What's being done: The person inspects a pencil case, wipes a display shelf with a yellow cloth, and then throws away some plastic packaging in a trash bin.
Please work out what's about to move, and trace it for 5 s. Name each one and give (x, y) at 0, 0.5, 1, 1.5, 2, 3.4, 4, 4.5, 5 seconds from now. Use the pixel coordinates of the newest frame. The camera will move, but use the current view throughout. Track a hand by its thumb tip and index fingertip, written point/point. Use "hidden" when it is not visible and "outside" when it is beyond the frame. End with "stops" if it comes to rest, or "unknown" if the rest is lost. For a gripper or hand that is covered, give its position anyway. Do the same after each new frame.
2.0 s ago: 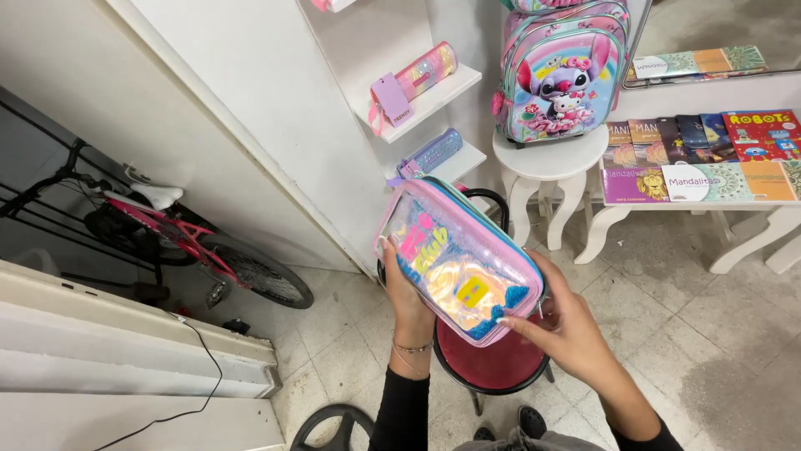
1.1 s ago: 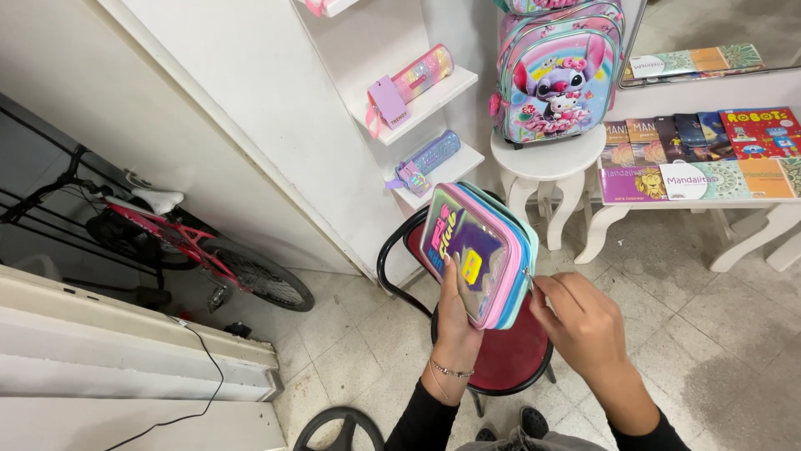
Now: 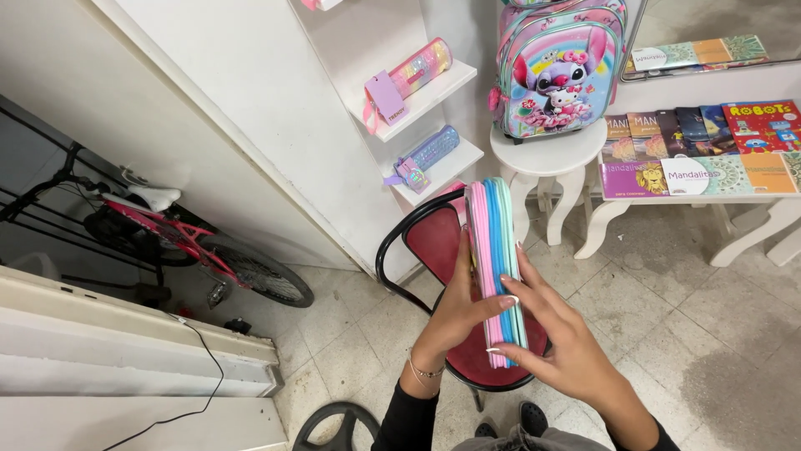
pink glittery zippered pencil case: (496, 271) (498, 252) (502, 260) (493, 253) (494, 256) (479, 262) (433, 255) (425, 256) (421, 255)
left hand: (512, 296)/(467, 226) (419, 272)/(446, 255) (483, 274)/(449, 224) (411, 273)/(439, 254) (416, 267)/(443, 250) (446, 250)/(482, 246) (426, 253)/(451, 239) (413, 261)/(426, 239) (412, 264)/(412, 236)
right hand: (495, 349)/(501, 279) (602, 276)/(615, 259) (506, 319)/(549, 250) (580, 274)/(597, 241) (596, 289)/(579, 246) (531, 303)/(532, 257) (487, 325)/(487, 334) (493, 320)/(498, 349) (502, 318)/(512, 346)

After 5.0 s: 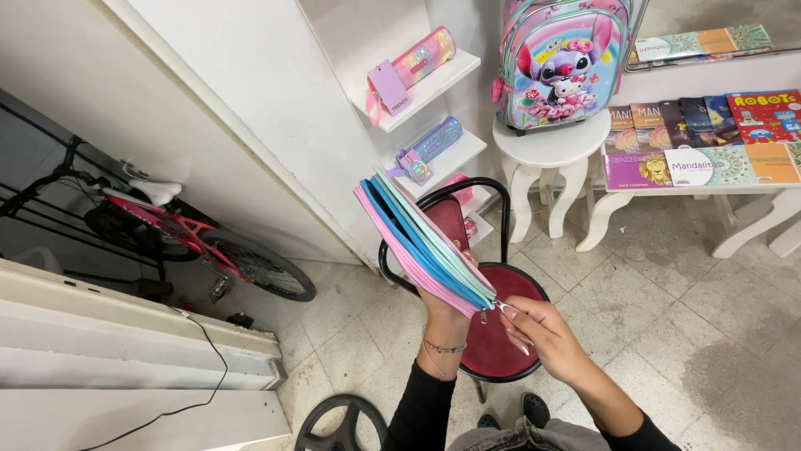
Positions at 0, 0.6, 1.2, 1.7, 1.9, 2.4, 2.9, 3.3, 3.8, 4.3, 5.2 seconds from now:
pink glittery zippered pencil case: (425, 247) (445, 253) (519, 321) (563, 307) (548, 270) (512, 271) (480, 250) (494, 243) (494, 249) (508, 271) (525, 347)
left hand: (416, 256)/(416, 229) (419, 266)/(399, 228) (494, 342)/(491, 281) (539, 333)/(521, 280) (521, 304)/(495, 265) (499, 287)/(457, 254) (437, 252)/(466, 237) (459, 257)/(486, 245) (464, 264)/(476, 249) (472, 280)/(481, 261) (476, 360)/(502, 297)
right hand: (506, 309)/(516, 336) (530, 299)/(532, 327) (586, 291)/(593, 324) (558, 317)/(554, 326) (533, 288)/(552, 285) (549, 276)/(584, 241) (476, 336)/(534, 247) (501, 306)/(506, 291) (528, 310)/(532, 311) (576, 295)/(587, 301) (583, 291)/(593, 291)

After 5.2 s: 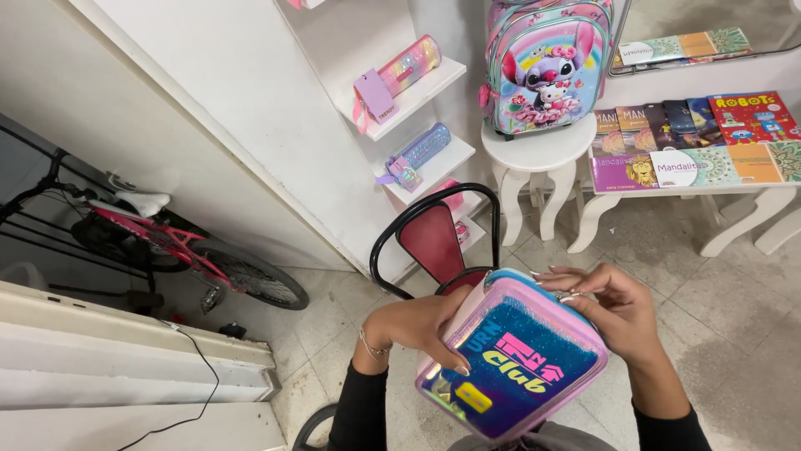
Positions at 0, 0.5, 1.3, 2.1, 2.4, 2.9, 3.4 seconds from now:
pink glittery zippered pencil case: (513, 356) (513, 350) (502, 337) (470, 284) (492, 301) (364, 304) (361, 253)
left hand: (463, 371)/(490, 306) (499, 321)/(511, 275) (495, 318)/(487, 265) (449, 302)/(402, 257) (450, 324)/(415, 294) (331, 318)/(328, 293) (352, 300)/(305, 260)
right hand: (568, 298)/(579, 298) (546, 322)/(545, 322) (528, 308)/(506, 273) (531, 275)/(528, 249) (489, 321)/(512, 247) (397, 349)/(397, 298) (399, 289)/(409, 241)

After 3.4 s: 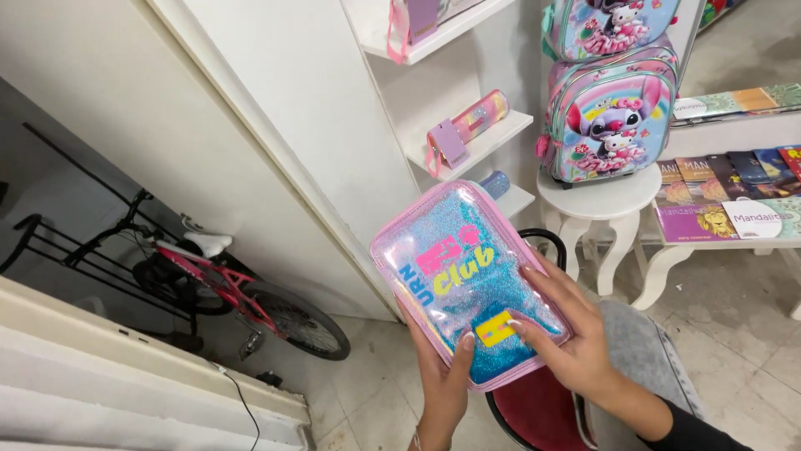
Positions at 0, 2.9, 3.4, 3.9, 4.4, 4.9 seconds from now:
pink glittery zippered pencil case: (471, 283) outside outside outside outside (559, 117)
left hand: (465, 332)/(405, 292) outside outside outside outside (552, 150)/(554, 128)

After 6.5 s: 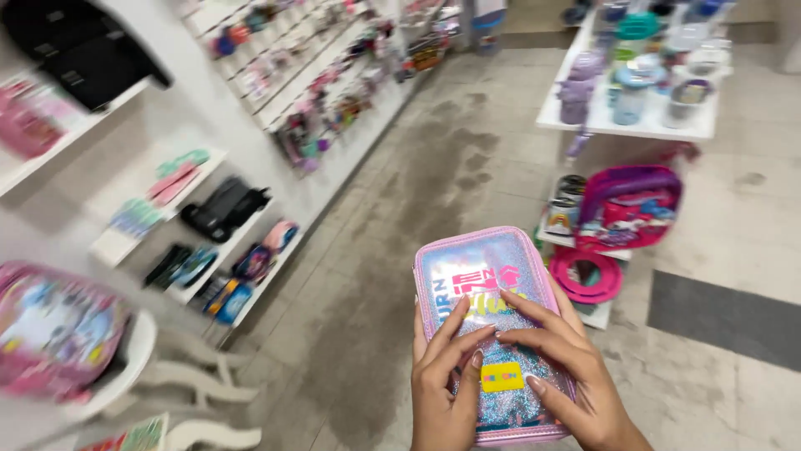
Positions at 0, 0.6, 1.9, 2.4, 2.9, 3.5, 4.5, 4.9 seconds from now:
pink glittery zippered pencil case: (491, 333) (756, 215) outside outside outside outside outside outside
left hand: (478, 352)/(492, 327) (764, 150)/outside outside outside outside outside outside outside
right hand: (527, 378)/(499, 339) outside outside outside outside outside outside outside

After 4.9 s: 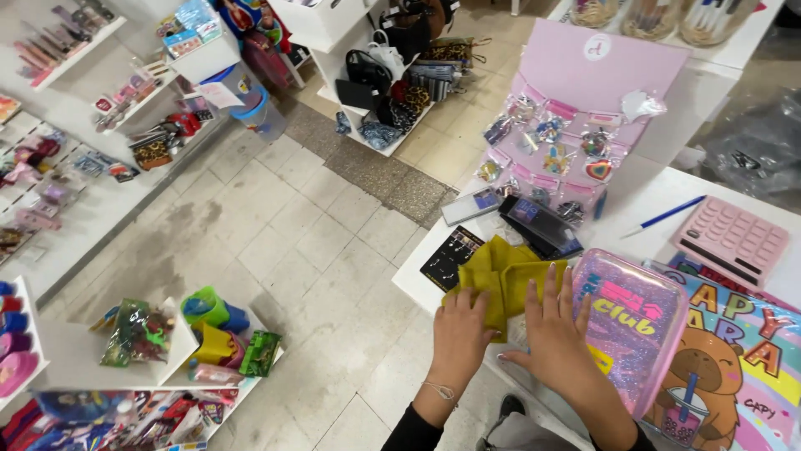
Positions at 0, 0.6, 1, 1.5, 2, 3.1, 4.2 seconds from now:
yellow cloth: (503, 283) (412, 333) outside outside outside outside outside
left hand: (494, 331)/(485, 296) (397, 391)/(406, 395) outside outside outside outside outside
right hand: (499, 354)/(532, 282) (433, 351)/(443, 339) outside/(301, 438) outside outside outside outside

